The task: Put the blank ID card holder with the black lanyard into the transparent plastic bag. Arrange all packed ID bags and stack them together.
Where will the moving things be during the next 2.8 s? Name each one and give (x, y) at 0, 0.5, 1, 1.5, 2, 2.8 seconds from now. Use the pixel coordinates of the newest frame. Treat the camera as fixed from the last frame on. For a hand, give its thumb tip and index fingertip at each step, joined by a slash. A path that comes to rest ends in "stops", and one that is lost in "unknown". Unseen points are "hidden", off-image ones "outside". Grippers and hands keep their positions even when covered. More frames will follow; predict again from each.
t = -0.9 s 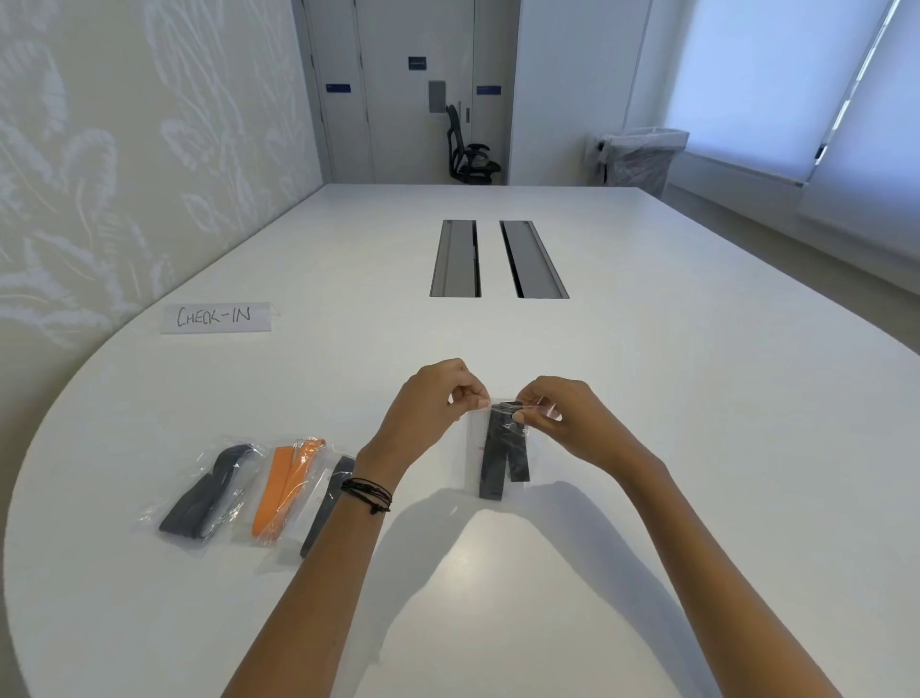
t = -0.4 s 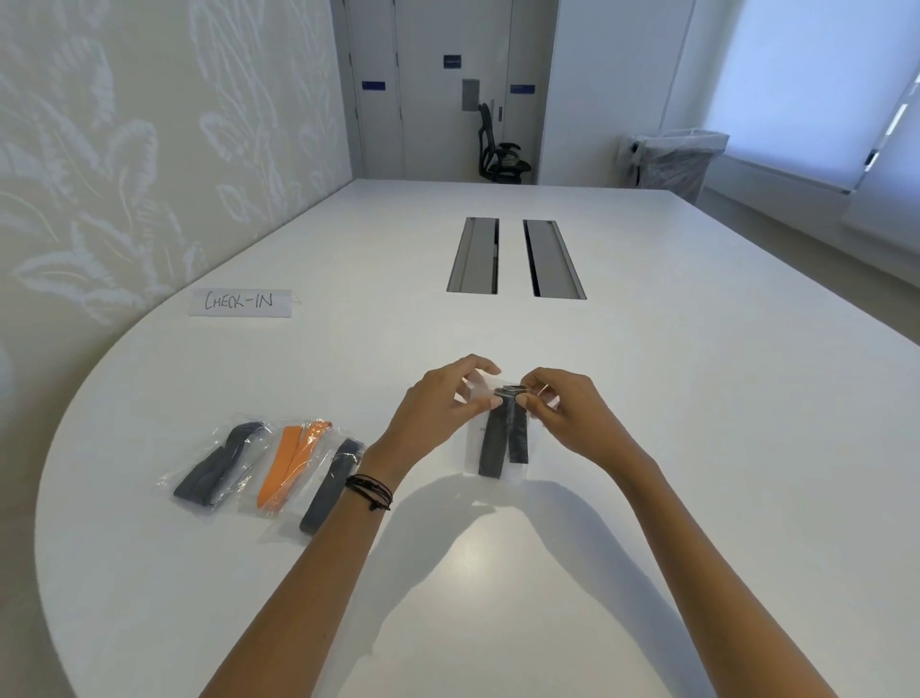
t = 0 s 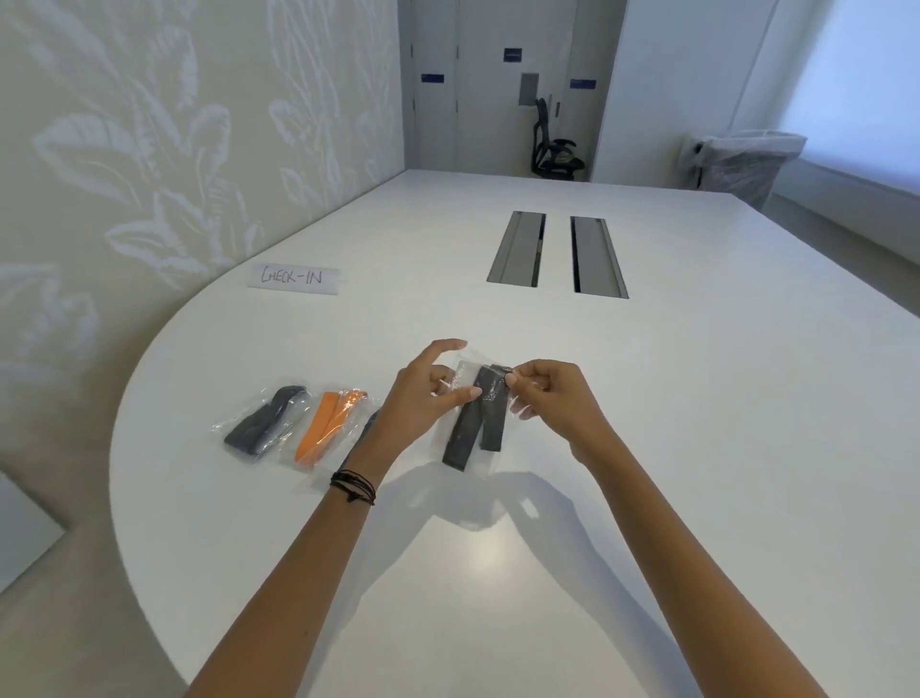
clear bag with black lanyard and card holder: (476, 413) (412, 463) (413, 460) (393, 445) (340, 416) (258, 340)
clear bag with black lanyard: (264, 420) (264, 420) (283, 408) (286, 417) (272, 422) (207, 344)
clear bag with black lanyard: (359, 436) (359, 436) (359, 436) (347, 448) (295, 427) (220, 351)
left hand: (479, 387)/(466, 344) (417, 432)/(395, 389) (321, 399)/(296, 376) (312, 399)/(287, 379) (301, 384)/(311, 377) (235, 331)/(235, 314)
right hand: (510, 377)/(507, 386) (450, 432)/(450, 414) (425, 450)/(448, 414) (386, 441)/(404, 406) (322, 406)/(345, 380) (250, 337)/(254, 316)

